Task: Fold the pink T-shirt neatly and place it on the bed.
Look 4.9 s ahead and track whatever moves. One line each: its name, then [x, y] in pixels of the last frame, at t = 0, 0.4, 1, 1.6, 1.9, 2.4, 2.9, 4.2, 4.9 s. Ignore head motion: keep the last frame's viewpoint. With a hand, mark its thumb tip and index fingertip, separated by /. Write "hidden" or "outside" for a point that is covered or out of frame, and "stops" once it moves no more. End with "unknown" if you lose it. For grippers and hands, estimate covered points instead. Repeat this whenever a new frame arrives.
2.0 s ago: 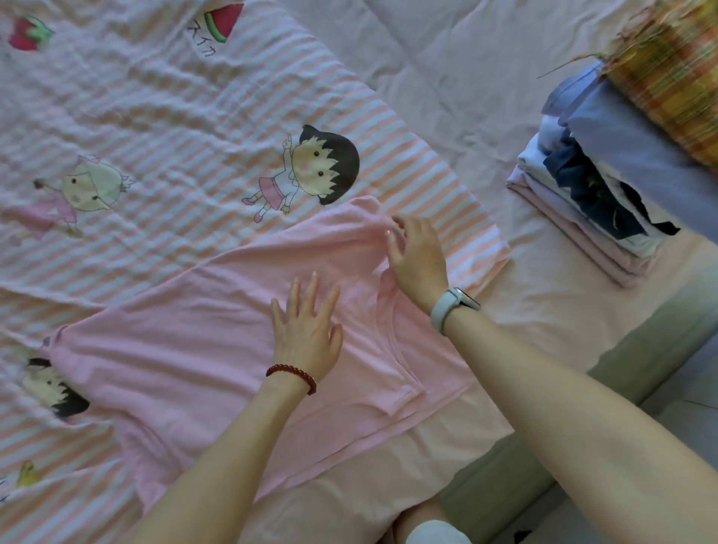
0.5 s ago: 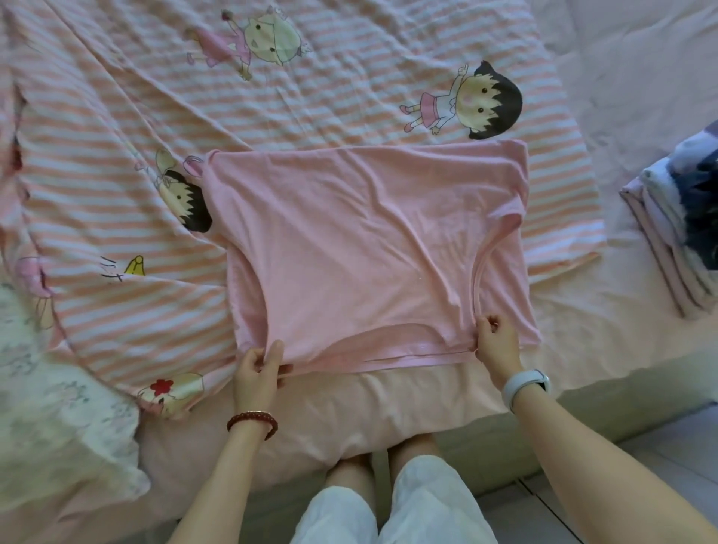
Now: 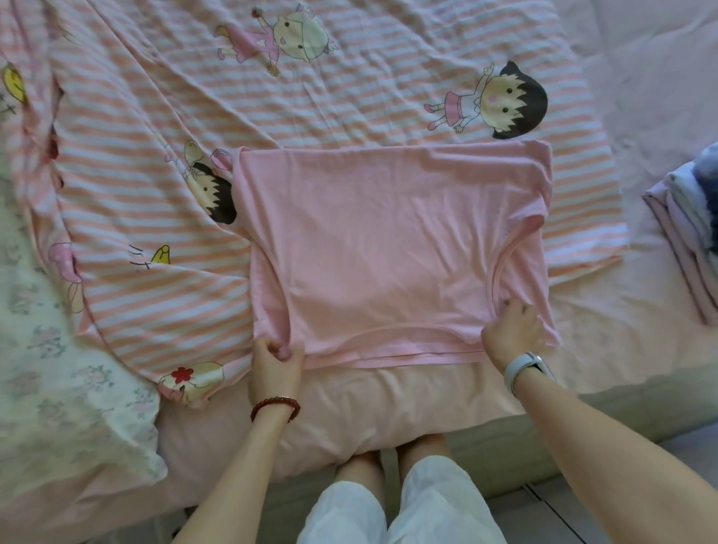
pink T-shirt: [395, 252] [400, 247] [387, 241] [376, 249] [374, 246] [366, 243] [383, 238] [418, 253] [476, 245]
left hand: [298, 345]/[279, 344] [275, 347]/[271, 357] [258, 365]/[252, 371] [245, 146]/[242, 149] [228, 144]/[218, 151] [252, 152]/[247, 165] [255, 165]/[256, 168] [330, 295]/[331, 293] [539, 285]/[531, 271]
right hand: [498, 327]/[507, 305] [349, 290]/[336, 258] [281, 220]/[271, 200] [293, 159]/[286, 140] [296, 143]/[294, 149] [300, 139]/[296, 140] [296, 229]/[277, 212] [417, 166]/[412, 175] [545, 138]/[529, 136]

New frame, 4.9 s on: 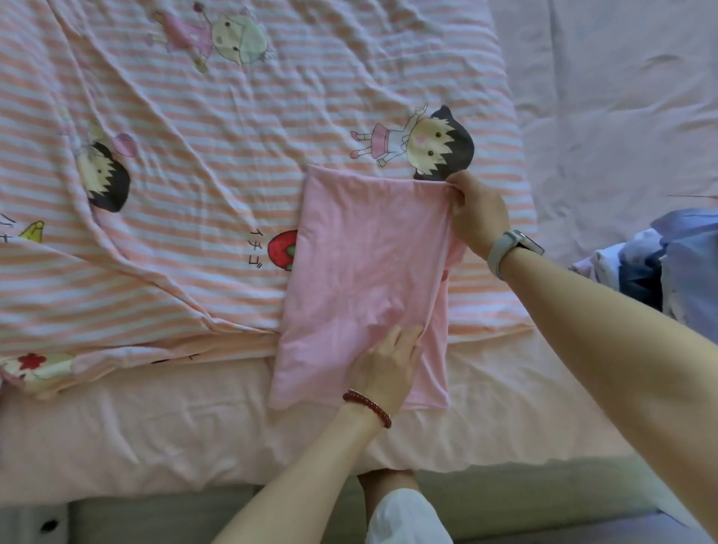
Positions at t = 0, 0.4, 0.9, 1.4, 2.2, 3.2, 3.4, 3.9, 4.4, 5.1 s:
pink T-shirt: [368, 286] [375, 285] [369, 284] [368, 279] [376, 282] [373, 279] [373, 279] [377, 294] [382, 239] [381, 227]
left hand: [417, 342]/[417, 325] [391, 378]/[395, 358] [349, 395]/[352, 350] [355, 383]/[367, 347] [397, 387]/[427, 349] [310, 373]/[287, 350] [311, 360]/[304, 356] [296, 384]/[291, 397] [294, 231]/[291, 230] [327, 244]/[299, 233]
right hand: [457, 189]/[445, 184] [458, 229]/[472, 211] [421, 368]/[419, 379] [451, 366]/[447, 362] [473, 177]/[473, 177] [437, 386]/[445, 374] [423, 369]/[426, 373] [443, 397]/[445, 409] [478, 236]/[480, 235] [416, 265]/[417, 233]

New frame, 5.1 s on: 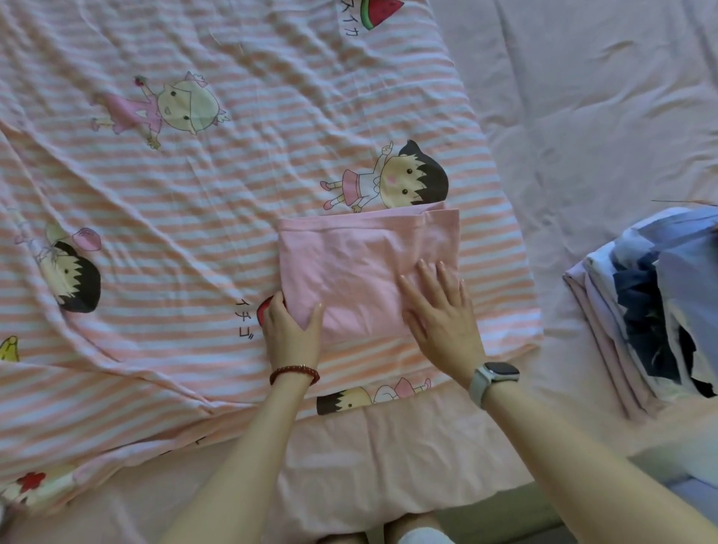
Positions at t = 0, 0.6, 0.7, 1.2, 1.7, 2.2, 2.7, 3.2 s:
pink T-shirt: [368, 275] [371, 274] [371, 272] [370, 274] [372, 319] [524, 456] outside outside
left hand: [316, 302]/[285, 293] [284, 323]/[281, 325] [276, 318]/[274, 321] [301, 276]/[286, 274] [291, 297]/[294, 301] [379, 391]/[377, 441] outside outside
right hand: [410, 308]/[405, 275] [454, 322]/[452, 327] [466, 311]/[462, 317] [439, 265]/[445, 264] [442, 299]/[447, 301] [661, 431]/[672, 429] outside outside

